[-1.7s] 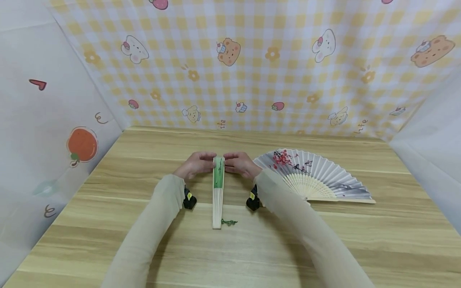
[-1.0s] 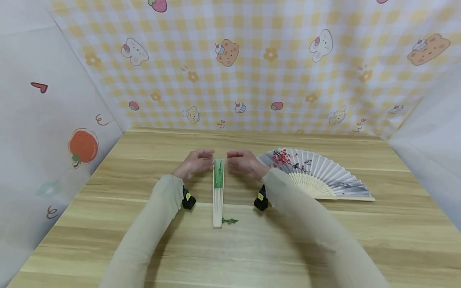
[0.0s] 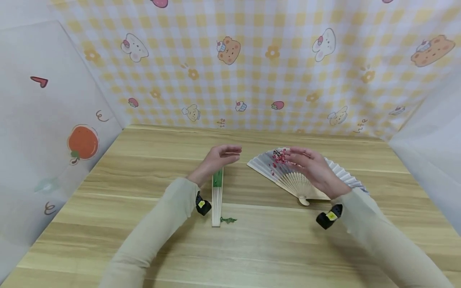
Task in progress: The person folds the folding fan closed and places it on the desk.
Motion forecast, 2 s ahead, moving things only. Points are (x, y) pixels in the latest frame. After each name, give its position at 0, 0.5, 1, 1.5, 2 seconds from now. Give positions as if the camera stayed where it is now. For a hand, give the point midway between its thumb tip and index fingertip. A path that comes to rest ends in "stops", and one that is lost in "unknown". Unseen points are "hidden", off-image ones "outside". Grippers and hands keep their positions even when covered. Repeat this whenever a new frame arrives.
left hand: (237, 153) (249, 153) (251, 157) stops
right hand: (288, 153) (329, 162) (355, 172) (373, 180) (377, 184)

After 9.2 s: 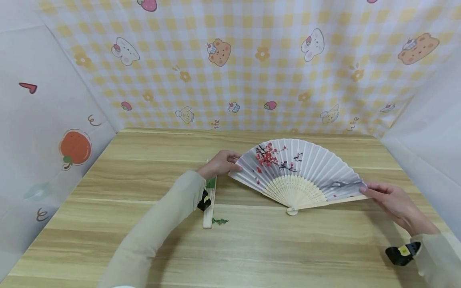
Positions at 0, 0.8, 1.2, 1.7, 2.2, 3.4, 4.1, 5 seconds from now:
white folding fan with red blossoms: (294, 174) (293, 169) (293, 165) (288, 160) (285, 159) (277, 155) (273, 151) (268, 155)
left hand: (240, 164) (237, 165) (233, 163) (227, 158) (219, 160) (209, 158) (204, 155) (202, 154)

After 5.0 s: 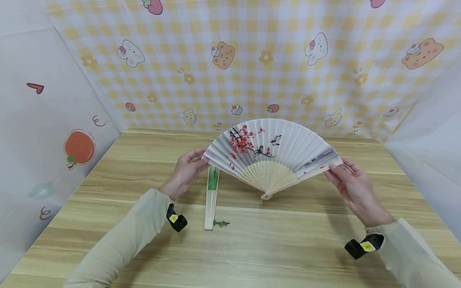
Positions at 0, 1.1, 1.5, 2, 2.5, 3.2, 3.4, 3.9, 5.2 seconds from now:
white folding fan with red blossoms: (271, 158) (266, 167) (266, 170) (265, 173) (263, 176) (263, 177) (264, 178) (264, 180) (262, 186)
left hand: (204, 155) (208, 155) (212, 153) (216, 152) (220, 152) (223, 151) (224, 151) (228, 150) (239, 154)
right hand: (333, 163) (321, 162) (316, 160) (313, 160) (308, 161) (304, 161) (303, 161) (301, 161) (290, 162)

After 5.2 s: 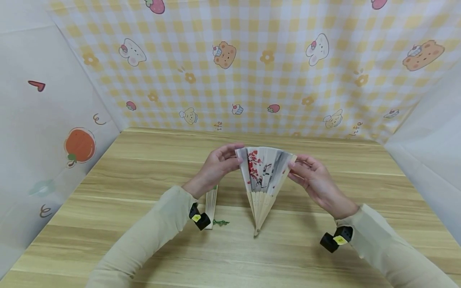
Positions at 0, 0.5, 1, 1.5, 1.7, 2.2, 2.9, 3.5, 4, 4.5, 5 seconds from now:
white folding fan with red blossoms: (262, 186) (262, 187) (259, 190) (259, 191) (259, 191) (257, 194) (256, 196) (255, 198) (256, 199) (256, 200) (254, 203)
left hand: (240, 153) (243, 155) (246, 155) (248, 155) (249, 156) (251, 157) (253, 159) (254, 160) (256, 161) stops
right hand: (290, 162) (287, 163) (281, 165) (279, 166) (279, 166) (273, 167) (269, 169) (267, 170) (266, 169) (266, 169) (263, 171)

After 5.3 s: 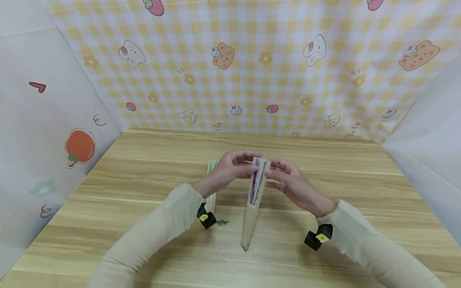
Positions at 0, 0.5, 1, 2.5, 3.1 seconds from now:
white folding fan with red blossoms: (254, 201) (256, 194) (258, 190) (263, 191) (262, 193)
left hand: (256, 161) (257, 153) (257, 151) (256, 160) (255, 163)
right hand: (264, 168) (263, 156) (262, 153) (264, 162) (263, 165)

